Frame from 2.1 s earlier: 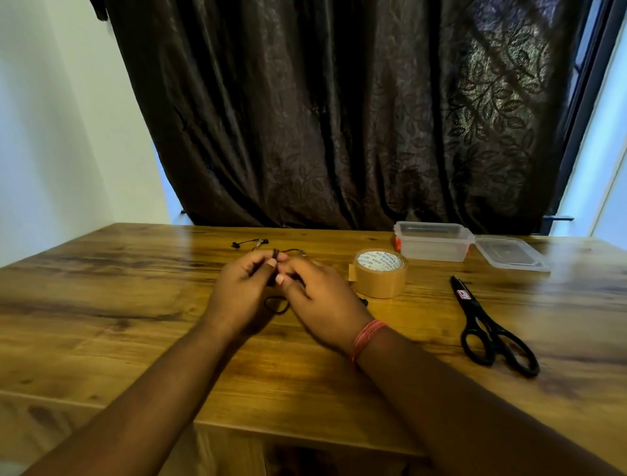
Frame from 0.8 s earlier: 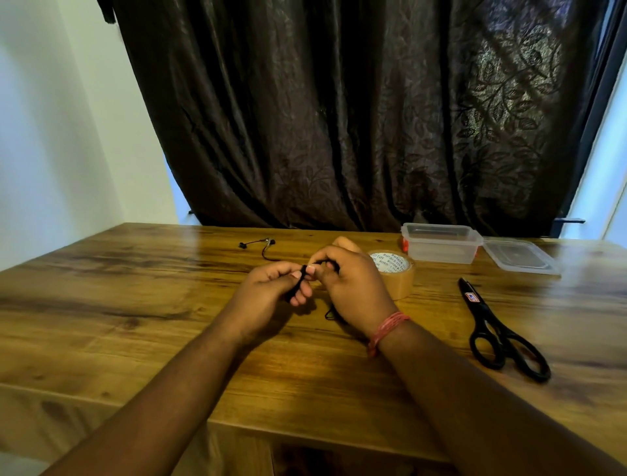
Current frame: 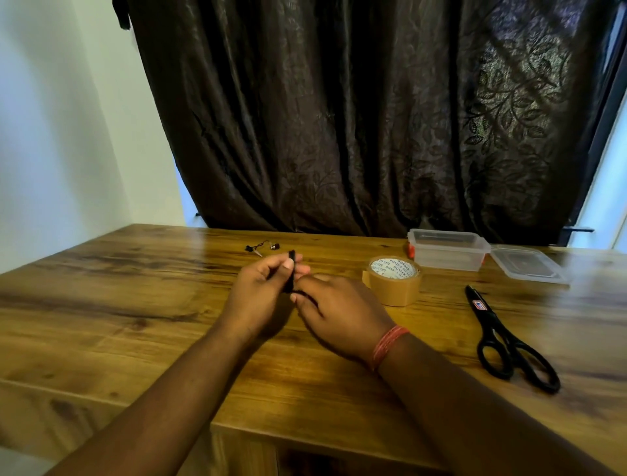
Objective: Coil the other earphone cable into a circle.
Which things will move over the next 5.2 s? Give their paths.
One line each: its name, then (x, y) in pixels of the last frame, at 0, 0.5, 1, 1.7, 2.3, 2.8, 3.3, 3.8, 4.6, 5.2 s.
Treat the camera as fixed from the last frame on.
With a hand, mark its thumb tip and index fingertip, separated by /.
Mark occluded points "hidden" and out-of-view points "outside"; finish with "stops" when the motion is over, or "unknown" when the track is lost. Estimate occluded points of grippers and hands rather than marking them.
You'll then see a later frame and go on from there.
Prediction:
black earphone cable: (290, 273) (305, 281) (283, 264) (293, 275) (300, 273) (305, 287) (272, 258) (299, 288) (303, 293) (306, 316)
left hand: (291, 263)/(305, 259) (308, 279)/(323, 278) (281, 255)/(295, 246) (293, 264)/(309, 262) (298, 262)/(310, 261) (305, 276)/(320, 289) (261, 244)/(282, 232) (299, 273)/(317, 285) (308, 282)/(320, 290) (312, 291)/(325, 297)
right hand: (295, 291)/(294, 290) (324, 270)/(315, 273) (293, 299)/(305, 307) (310, 276)/(302, 280) (299, 295)/(299, 298) (321, 265)/(317, 267) (287, 295)/(285, 297) (310, 274)/(311, 276) (313, 271)/(304, 268) (310, 283)/(307, 280)

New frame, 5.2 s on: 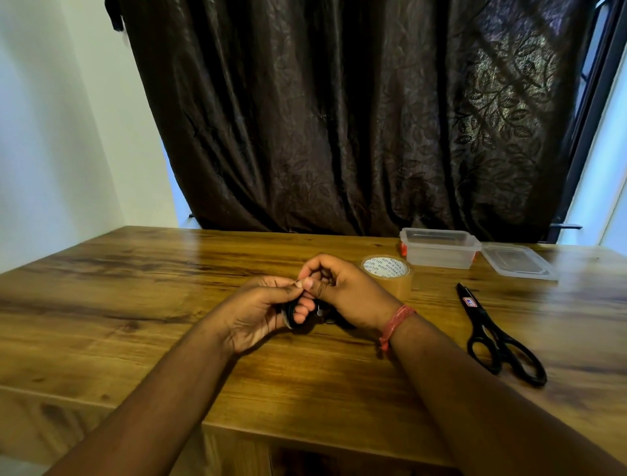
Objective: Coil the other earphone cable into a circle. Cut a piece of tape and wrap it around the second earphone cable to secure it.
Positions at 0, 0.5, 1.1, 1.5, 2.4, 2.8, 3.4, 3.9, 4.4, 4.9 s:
black earphone cable: (298, 315) (303, 302) (307, 289) (313, 287) (316, 285) (279, 264) (267, 253) (264, 250) stops
brown packing tape roll: (388, 277) (388, 277) (388, 277) (388, 277) (388, 277) (382, 277) (317, 267) stops
left hand: (304, 290)/(317, 296) (303, 279)/(299, 277) (300, 277)/(303, 273) (296, 277)/(308, 270) (301, 285)/(311, 273) (275, 269)/(286, 262) (291, 265)/(291, 253) (291, 264)/(289, 252) (289, 266)/(290, 261) (292, 260)/(285, 257)
right hand: (302, 282)/(299, 279) (305, 276)/(305, 274) (313, 267)/(314, 267) (313, 266)/(314, 266) (313, 267)/(314, 262) (365, 274)/(368, 267) (323, 266)/(319, 249) (323, 265)/(318, 247) (321, 269)/(316, 250) (314, 274)/(308, 252)

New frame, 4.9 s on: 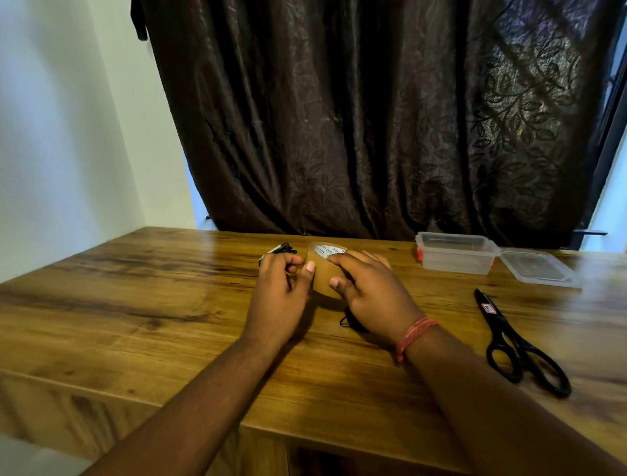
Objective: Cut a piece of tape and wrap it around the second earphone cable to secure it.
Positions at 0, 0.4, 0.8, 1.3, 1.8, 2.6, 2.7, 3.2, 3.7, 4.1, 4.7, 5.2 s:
black earphone cable: (280, 252) (286, 254) (295, 259) (280, 256) (280, 249) (289, 251) (292, 252) (300, 257) (301, 266) (299, 263) (275, 266) (307, 334)
brown packing tape roll: (331, 269) (333, 269) (333, 269) (330, 264) (332, 267) (331, 275) (332, 275) (338, 276) (339, 279) (339, 280) (340, 298) (378, 351)
left hand: (309, 263)/(302, 259) (305, 265)/(304, 264) (305, 269)/(309, 270) (299, 267)/(300, 257) (307, 264)/(303, 251) (302, 265)/(305, 266) (305, 267)/(309, 269) (315, 269)/(315, 269) (315, 271)/(312, 272) (313, 269)/(312, 270) (291, 272)/(284, 274) (329, 341)/(323, 340)
right hand: (331, 277)/(325, 255) (333, 275)/(328, 253) (332, 276)/(328, 254) (338, 270)/(333, 249) (333, 276)/(328, 255) (328, 280)/(322, 258) (331, 276)/(325, 256) (335, 274)/(329, 255) (333, 278)/(328, 256) (331, 282)/(329, 260) (330, 277)/(328, 269) (402, 343)/(396, 312)

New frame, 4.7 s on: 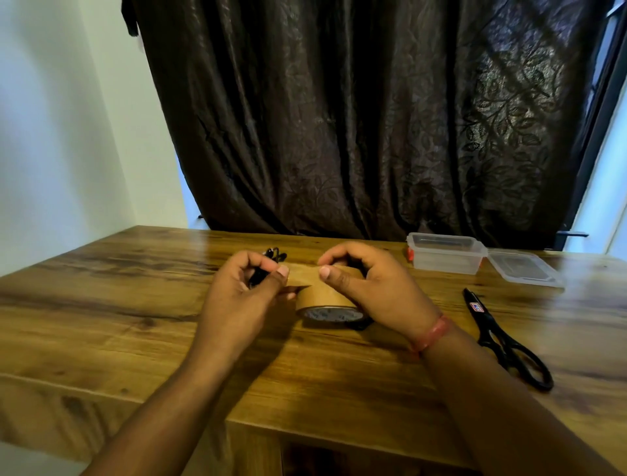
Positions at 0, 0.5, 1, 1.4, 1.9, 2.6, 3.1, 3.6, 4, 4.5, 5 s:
black earphone cable: (267, 265) (299, 332) (308, 357) (307, 357) (307, 358) (306, 354) (304, 352) (303, 351) (303, 351) stops
brown packing tape roll: (331, 296) (368, 347) (374, 356) stops
black scissors: (502, 340) (502, 340) (494, 333) (496, 346) (495, 365) outside outside outside outside (572, 447) (492, 341)
left hand: (283, 271)/(277, 273) (320, 339)/(315, 338) (330, 371)/(324, 369) (328, 370)/(322, 367) (327, 370)/(321, 368) (323, 363)/(318, 364) (323, 360)/(316, 361) (321, 357)/(314, 360) (319, 353)/(313, 356) stops
right hand: (322, 276)/(320, 268) (391, 341)/(386, 310) (494, 360)/(501, 344) (504, 370)/(510, 348) (497, 388)/(505, 350) outside outside outside outside outside/(572, 471) (487, 347)/(501, 341)

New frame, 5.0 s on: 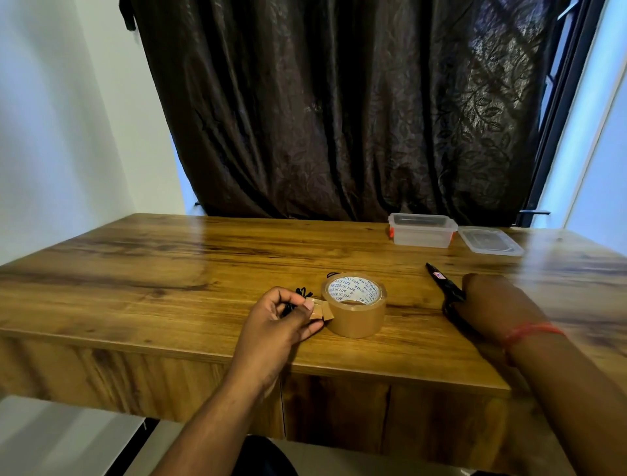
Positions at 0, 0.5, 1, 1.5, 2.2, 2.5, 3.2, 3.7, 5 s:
black earphone cable: (297, 299) (299, 300) (303, 303) (316, 312) (324, 315) (325, 310) (336, 329) (339, 326) (335, 316)
brown packing tape roll: (355, 304) (352, 304) (406, 290) (415, 290) stops
small piece of brown tape: (315, 309) (317, 311) (317, 309) (324, 316) (337, 303) (335, 305) (336, 306) (341, 303) (333, 317)
left hand: (309, 305)/(306, 305) (312, 306)/(308, 306) (312, 307)/(310, 306) (317, 314)/(317, 311) (309, 302)/(315, 302) (313, 304)/(318, 300) (328, 315)/(332, 325) (332, 320)/(330, 325) (334, 309)/(331, 311)
right hand: (450, 301)/(462, 296) (353, 316)/(348, 298) (402, 294)/(402, 278) (327, 308)/(327, 308) (343, 296)/(340, 298) (339, 299)/(336, 301) (337, 298)/(337, 301) (345, 294)/(343, 298) (333, 310)/(346, 268)

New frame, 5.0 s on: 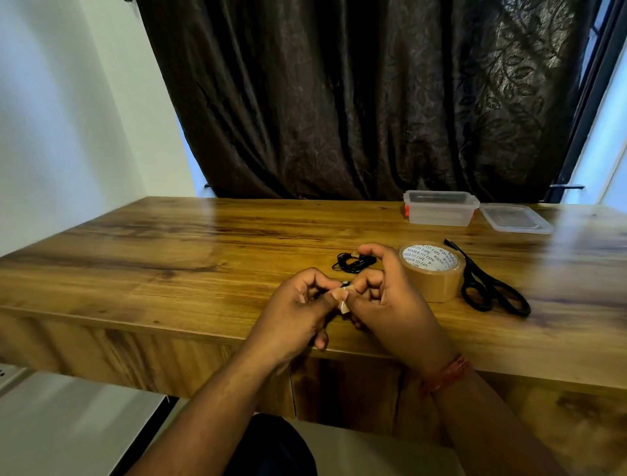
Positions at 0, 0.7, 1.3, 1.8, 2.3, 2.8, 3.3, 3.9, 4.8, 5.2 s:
black earphone cable: (343, 297) (340, 303) (336, 302) (340, 299) (346, 318) (355, 319) (361, 329) (359, 326) (350, 326) (352, 327)
small piece of brown tape: (341, 298) (337, 305) (334, 306) (334, 298) (343, 297) (347, 300) (354, 307) (357, 302) (347, 299) (348, 299)
left hand: (343, 291)/(339, 293) (333, 289)/(335, 296) (332, 290)/(334, 294) (331, 286)/(333, 296) (339, 286)/(338, 296) (345, 291)/(344, 300) (355, 305)/(363, 306) (360, 300)/(348, 307) (344, 293)/(340, 294) (343, 292)/(343, 298)
right hand: (341, 291)/(356, 247) (336, 298)/(345, 255) (333, 299)/(335, 301) (328, 307)/(338, 303) (338, 307)/(346, 303) (344, 306)/(338, 302) (353, 294)/(351, 296) (356, 288)/(355, 296) (343, 313)/(341, 297) (349, 305)/(346, 292)

